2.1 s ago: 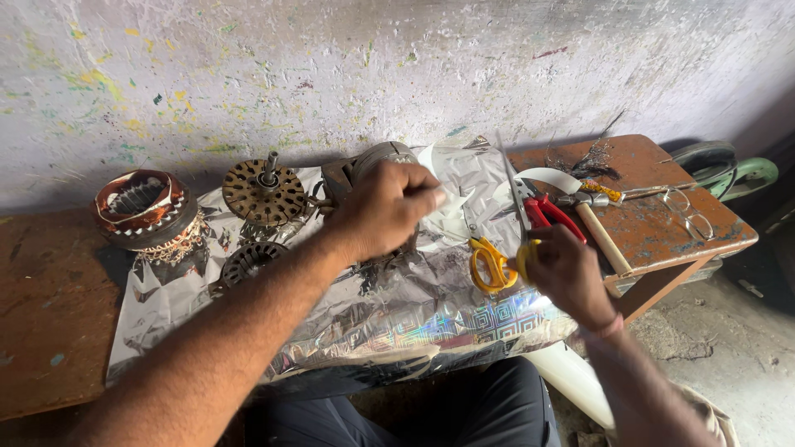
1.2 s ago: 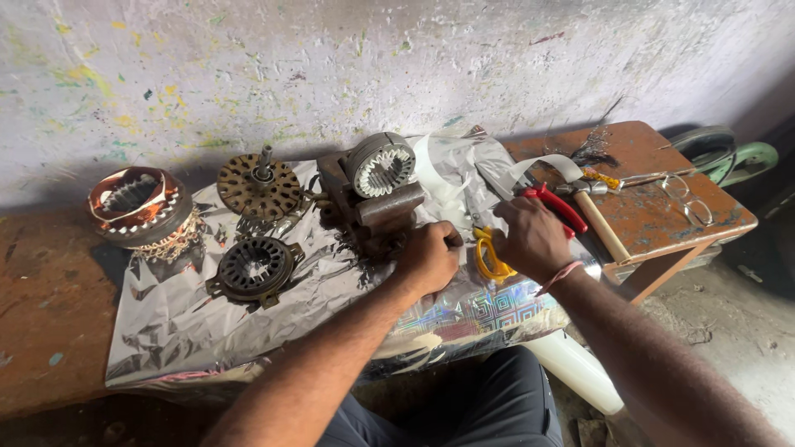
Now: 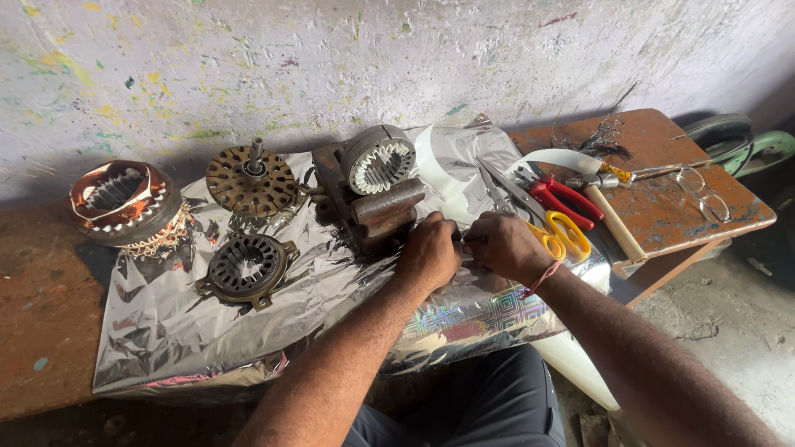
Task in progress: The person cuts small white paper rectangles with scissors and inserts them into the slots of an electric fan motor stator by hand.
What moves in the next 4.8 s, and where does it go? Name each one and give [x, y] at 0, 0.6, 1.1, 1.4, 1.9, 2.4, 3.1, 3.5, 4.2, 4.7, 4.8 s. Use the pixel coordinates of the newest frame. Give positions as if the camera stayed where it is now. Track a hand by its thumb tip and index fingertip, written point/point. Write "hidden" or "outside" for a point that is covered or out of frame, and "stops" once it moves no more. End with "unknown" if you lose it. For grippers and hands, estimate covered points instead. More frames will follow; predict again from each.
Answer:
smaller orange-yellow scissors: [540, 240] [540, 240] [540, 240] [540, 240] [540, 240] [556, 232] [567, 262] [566, 264] [568, 274] [558, 276] [558, 277]
left hand: [448, 246]/[449, 239] [448, 248]/[454, 243] [448, 250]/[455, 244] [449, 255]/[453, 249] [446, 259]/[457, 259] [472, 262]/[453, 256] [465, 276]/[455, 264] [465, 277]/[455, 258] [478, 283]/[456, 245] [449, 254]/[476, 216] [450, 261]/[475, 217]
right hand: [468, 247]/[468, 240] [470, 247]/[466, 242] [473, 249]/[468, 244] [475, 253]/[476, 250] [497, 203]/[505, 198] [516, 192]/[513, 182] [486, 241]/[497, 242] [481, 248]/[493, 248] [480, 255]/[480, 242] [474, 264]/[475, 254] [473, 263]/[475, 255]

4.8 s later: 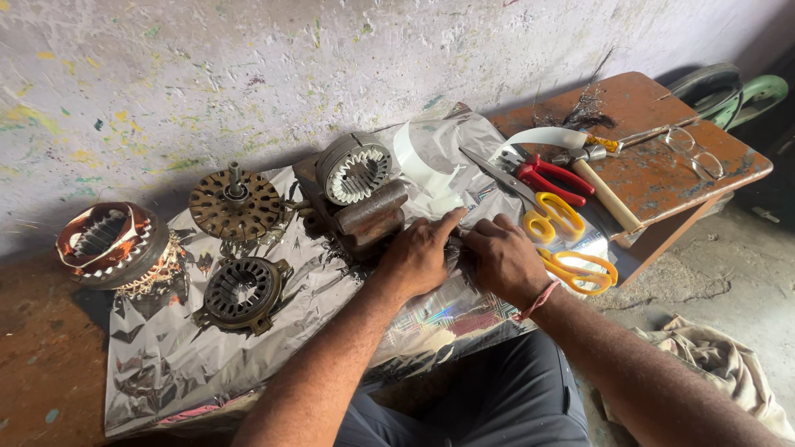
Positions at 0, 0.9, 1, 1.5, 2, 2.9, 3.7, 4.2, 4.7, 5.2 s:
large yellow-handled scissors: [533, 197] [533, 197] [533, 197] [499, 181] [522, 195] [442, 264] [447, 263] [450, 260] stops
smaller orange-yellow scissors: [547, 261] [569, 258] [597, 255] [484, 242] stops
small white paper rectangle: [455, 233] hidden hidden hidden [439, 188] [412, 162] stops
left hand: [442, 257]/[461, 209] [441, 253]/[451, 215] [447, 240]/[449, 227] [451, 238]/[455, 225] [444, 201]/[444, 184] [418, 172]/[416, 161] [425, 174]/[421, 159] [426, 174]/[423, 162] [424, 177]/[421, 164] [426, 181]/[421, 172]
right hand: [464, 257]/[464, 248] [485, 250]/[478, 237] [522, 198]/[513, 189] [501, 168]/[507, 161] [538, 211]/[546, 191] [476, 313]/[459, 244] [484, 324]/[459, 249] [480, 323]/[461, 253] stops

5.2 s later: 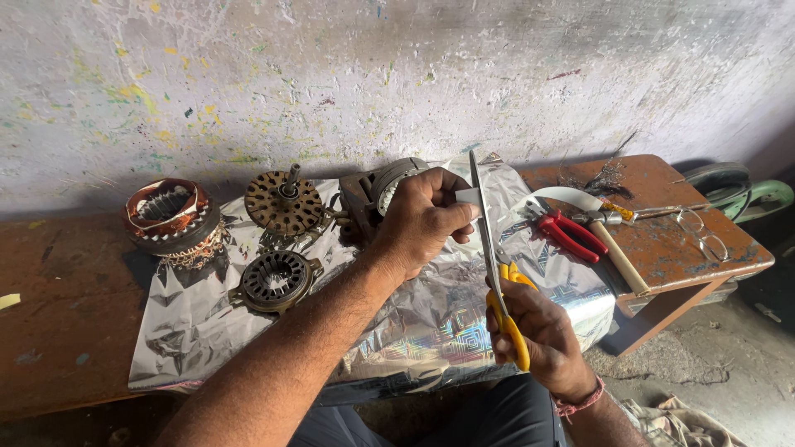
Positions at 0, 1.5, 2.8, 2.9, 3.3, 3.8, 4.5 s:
large yellow-handled scissors: [493, 273] [533, 266] stops
small white paper rectangle: [467, 196] [435, 236] [429, 192] [427, 190] hidden hidden hidden
left hand: [474, 210]/[470, 202] [426, 236]/[427, 231] [352, 175]/[356, 175] [348, 183]/[352, 181] [355, 188]/[356, 195] stops
right hand: [502, 343]/[492, 284] [454, 238]/[455, 235] [432, 200]/[432, 192] [431, 198]/[430, 194] [426, 195]/[427, 191] [425, 202]/[422, 198] [428, 201]/[430, 203]

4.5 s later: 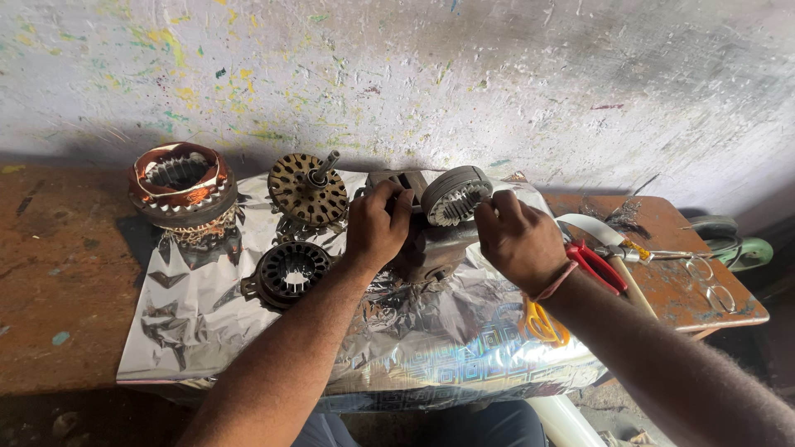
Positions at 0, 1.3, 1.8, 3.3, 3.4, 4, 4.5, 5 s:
small white paper rectangle: hidden hidden [494, 208] [492, 194] [492, 195] [483, 189] stops
left hand: [410, 191]/[404, 198] [409, 193]/[404, 199] [407, 193]/[403, 198] [426, 179]/[422, 154] [452, 161]/[446, 145] [477, 170]/[480, 166] [479, 169]/[478, 157] [481, 169]/[479, 157]
right hand: [483, 215]/[486, 218] [495, 223]/[487, 213] [497, 224]/[504, 208] [498, 209]/[494, 192] [498, 209]/[494, 190] [490, 201]/[494, 193] stops

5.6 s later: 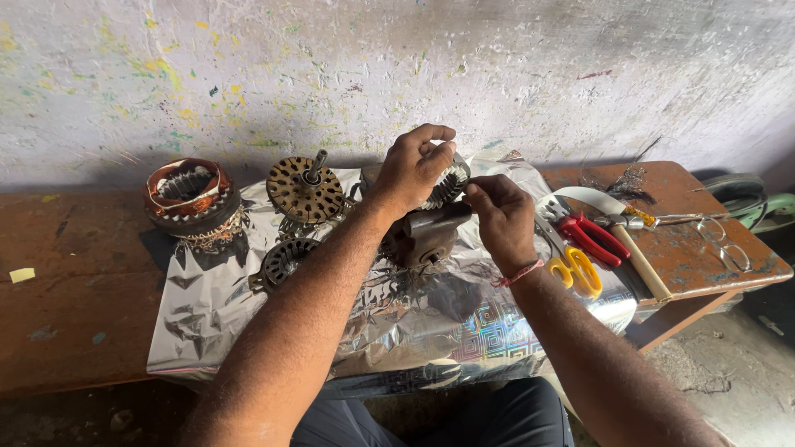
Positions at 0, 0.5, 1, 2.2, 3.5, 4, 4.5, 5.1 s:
small white paper rectangle: hidden hidden hidden hidden [504, 223] [480, 264] [503, 254] [493, 258]
left hand: [450, 149]/[451, 136] [452, 148]/[458, 140] [452, 150]/[456, 136] [474, 285]/[473, 277] [486, 263]/[482, 247] [483, 258]/[484, 254] [493, 264]/[506, 251] [484, 262]/[492, 232]
right hand: [470, 187]/[469, 186] [470, 184]/[469, 189] [468, 181]/[468, 187] [493, 239]/[495, 227] [508, 220]/[515, 214] [510, 268]/[527, 249] [542, 243]/[551, 234] [501, 268]/[499, 262]

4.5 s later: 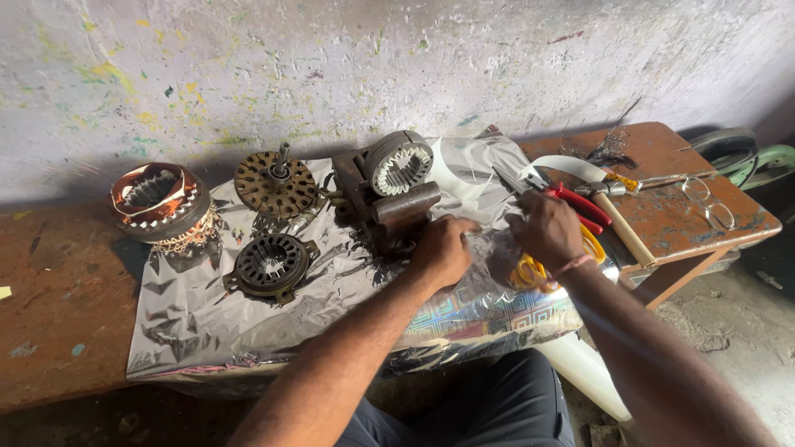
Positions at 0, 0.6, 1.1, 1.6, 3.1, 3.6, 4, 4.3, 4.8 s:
smaller orange-yellow scissors: [525, 264] [525, 264] [525, 264] [525, 264] [548, 239] [582, 277] [586, 263] [583, 265] [588, 298]
small white paper rectangle: [473, 232] [463, 237] [466, 239] [467, 236] hidden hidden [466, 252] [467, 252] [468, 261]
left hand: [464, 243]/[476, 228] [455, 242]/[460, 210] [455, 245]/[457, 240] [454, 247]/[460, 246] [459, 256]/[457, 248] [468, 263]/[463, 263] [469, 275]/[457, 265] [465, 275]/[457, 267] [472, 272]/[456, 260]
right hand: [511, 216]/[520, 206] [473, 246]/[470, 240] [476, 247]/[472, 242] [476, 249]/[478, 246] [520, 211]/[521, 206] [502, 248]/[512, 250] [486, 248]/[501, 253] [488, 251]/[499, 255] [495, 240]/[502, 241]

